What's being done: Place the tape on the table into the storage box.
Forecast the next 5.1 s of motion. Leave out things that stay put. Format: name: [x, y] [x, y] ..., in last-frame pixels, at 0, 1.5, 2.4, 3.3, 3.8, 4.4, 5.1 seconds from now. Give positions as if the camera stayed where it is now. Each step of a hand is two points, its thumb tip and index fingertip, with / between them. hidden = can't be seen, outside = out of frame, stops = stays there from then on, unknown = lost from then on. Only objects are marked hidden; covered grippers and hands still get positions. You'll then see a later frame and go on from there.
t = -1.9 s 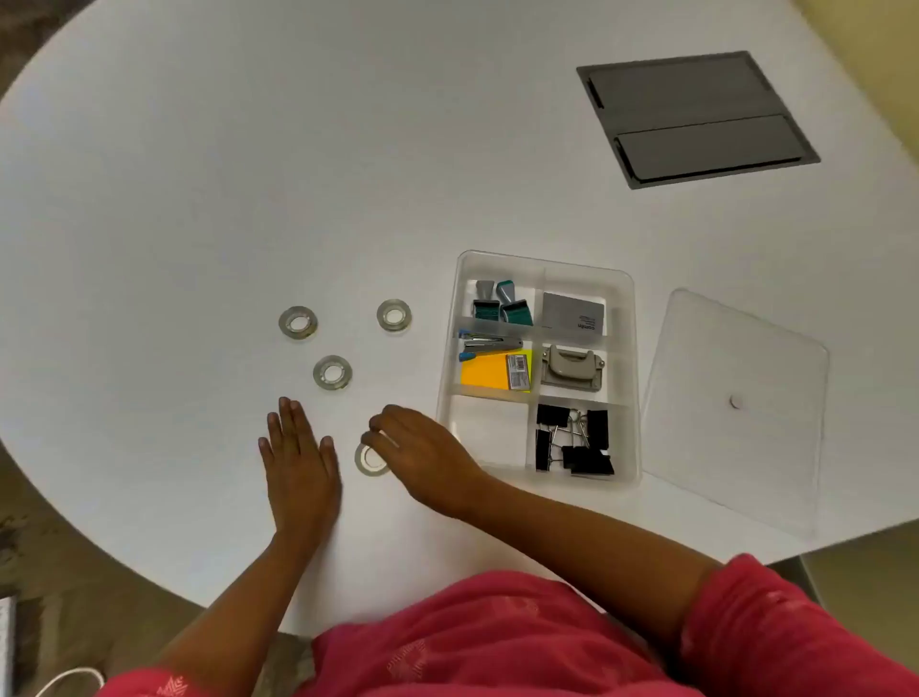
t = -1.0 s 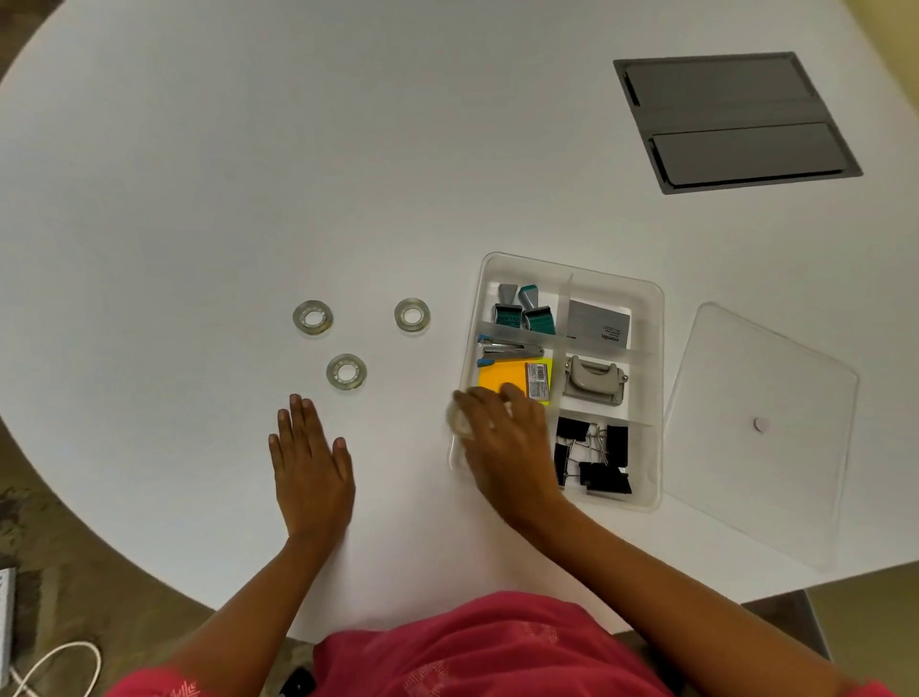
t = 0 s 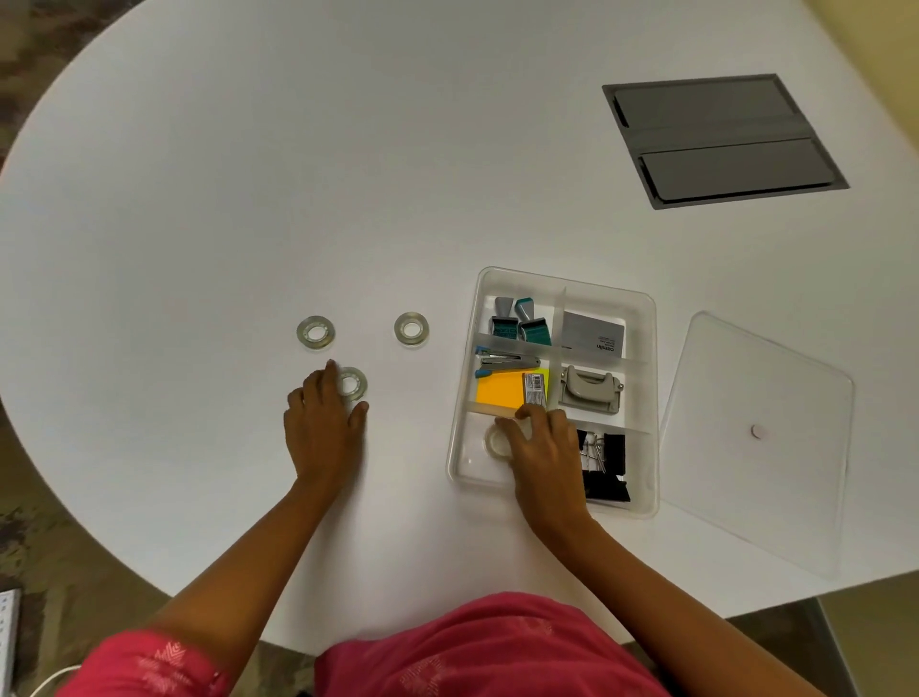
clear tape roll: [349, 384] [482, 436] stops
clear tape roll: [316, 332] [316, 332] [511, 412] [525, 461] stops
clear tape roll: [411, 329] [411, 329] [411, 329] [411, 329] [448, 347] [503, 373] [504, 439]
left hand: [359, 410]/[329, 371] [419, 390]/[416, 357] [523, 434]/[528, 394] [523, 451]/[541, 421] [425, 342]/[416, 315] [502, 390]/[510, 350] [510, 453]/[512, 402]
right hand: [526, 468]/[509, 426] [656, 457]/[662, 448] [660, 452]/[655, 453] [660, 453]/[654, 454] [662, 454]/[652, 458] [659, 453]/[649, 459] [653, 459]/[645, 451]

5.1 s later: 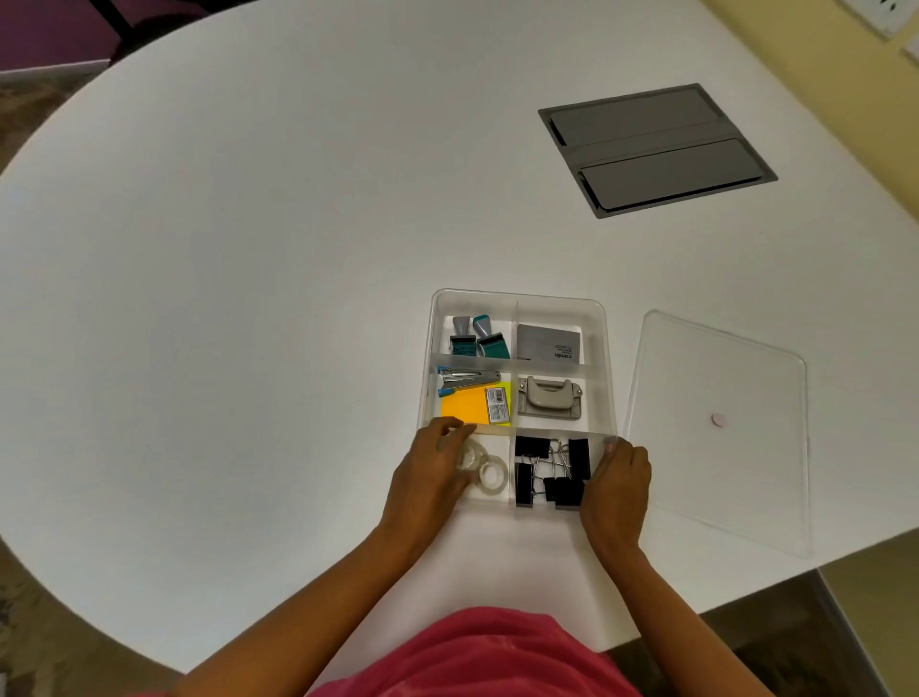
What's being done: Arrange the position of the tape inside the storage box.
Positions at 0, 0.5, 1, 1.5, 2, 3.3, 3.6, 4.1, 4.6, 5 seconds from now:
clear tape roll: [468, 456] [463, 457] [463, 457] [465, 456] [463, 454] [484, 482] hidden hidden hidden hidden
left hand: [473, 468]/[470, 418] [412, 417]/[394, 383] [424, 420]/[414, 386] stops
right hand: [616, 458]/[609, 451] [609, 455]/[633, 420] [497, 501]/[499, 485] [500, 482]/[498, 460] [460, 504]/[484, 457] [503, 507]/[508, 485] [474, 475]/[487, 458] [472, 483]/[468, 463] [478, 497]/[478, 471] [475, 495]/[471, 477]

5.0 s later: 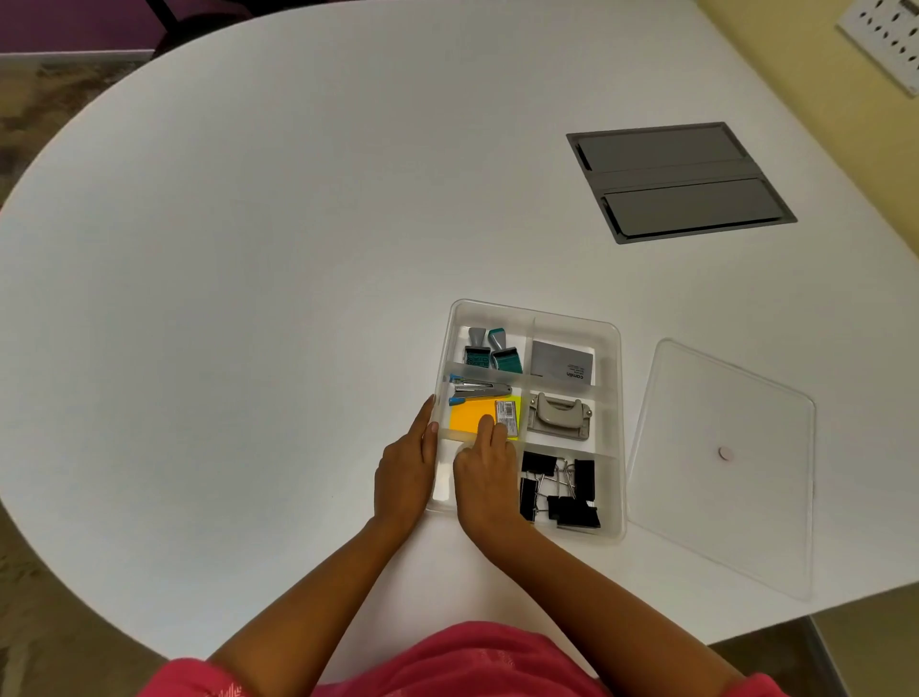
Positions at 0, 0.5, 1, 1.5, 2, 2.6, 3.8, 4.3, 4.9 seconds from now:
clear tape roll: [458, 470] [452, 486] [457, 485] [457, 485] [457, 485] [457, 485] [451, 487] stops
right hand: [478, 506]/[476, 487] [475, 529]/[470, 512] [499, 516]/[501, 487] [513, 513]/[518, 498] [509, 519]/[512, 500] [503, 516]/[510, 471] [462, 514]/[460, 493] [462, 520]/[453, 492] [461, 494]/[449, 483]

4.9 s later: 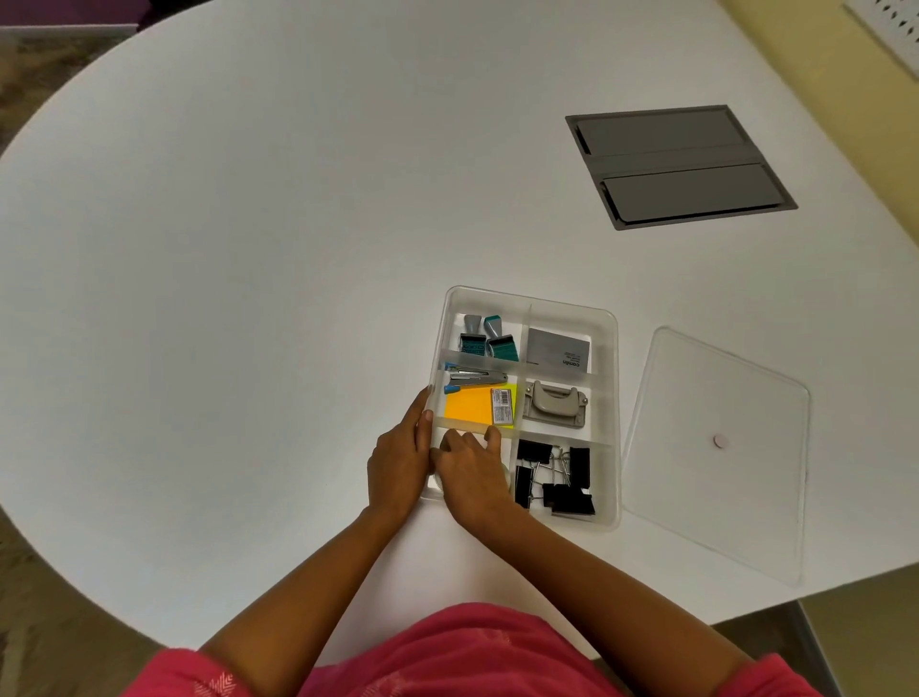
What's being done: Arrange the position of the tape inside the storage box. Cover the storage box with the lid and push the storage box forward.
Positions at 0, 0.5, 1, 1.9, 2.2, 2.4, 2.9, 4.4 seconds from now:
clear plastic lid: [718, 443] [718, 443] [718, 443] [718, 443] [718, 443] [718, 443] [727, 445] [514, 403]
left hand: [429, 415]/[422, 386] [428, 413]/[422, 383] [428, 414]/[421, 385] [425, 417]/[420, 397] [420, 449]/[420, 449] [418, 460]/[414, 466] [418, 462]/[417, 480] [413, 494]/[417, 488]
right hand: [456, 482]/[444, 471] [501, 505]/[488, 461] [491, 513]/[488, 468] [582, 484]/[564, 442] [648, 512]/[643, 491] [624, 512]/[625, 505] [641, 501]/[631, 502] [612, 512]/[608, 531]

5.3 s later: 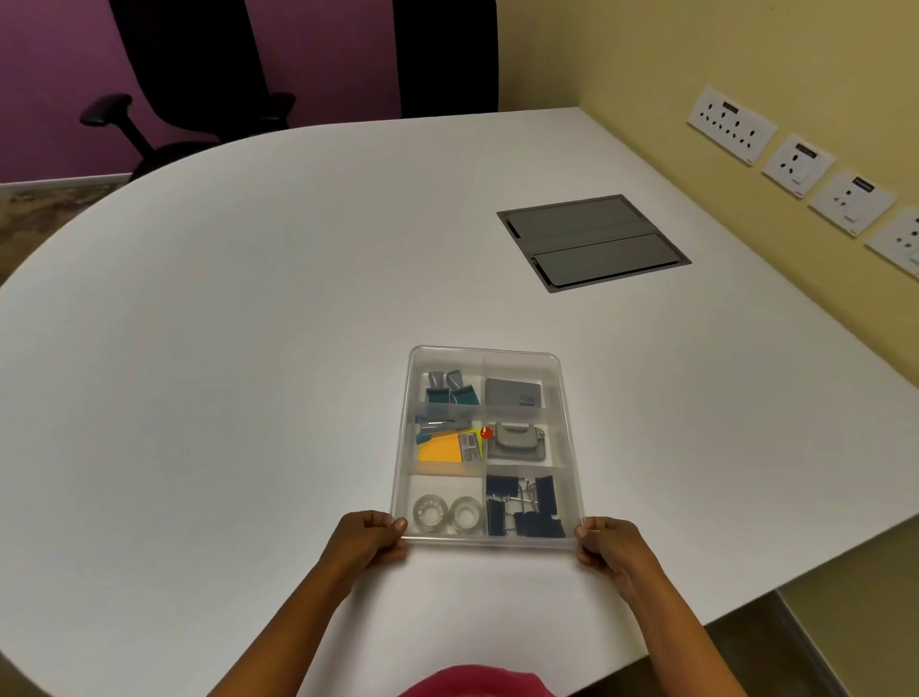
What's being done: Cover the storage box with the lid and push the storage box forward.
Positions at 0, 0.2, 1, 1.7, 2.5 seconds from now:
clear compartment storage box: [487, 448] [487, 450] [486, 468] [487, 459] [484, 453]
left hand: [403, 527]/[396, 534] [402, 493]/[397, 507] [419, 344]/[419, 353] [425, 404]/[411, 370] [430, 430]/[412, 396]
right hand: [580, 537]/[579, 540] [573, 498]/[575, 511] [548, 350]/[561, 373] [545, 398]/[564, 377] [529, 430]/[560, 399]

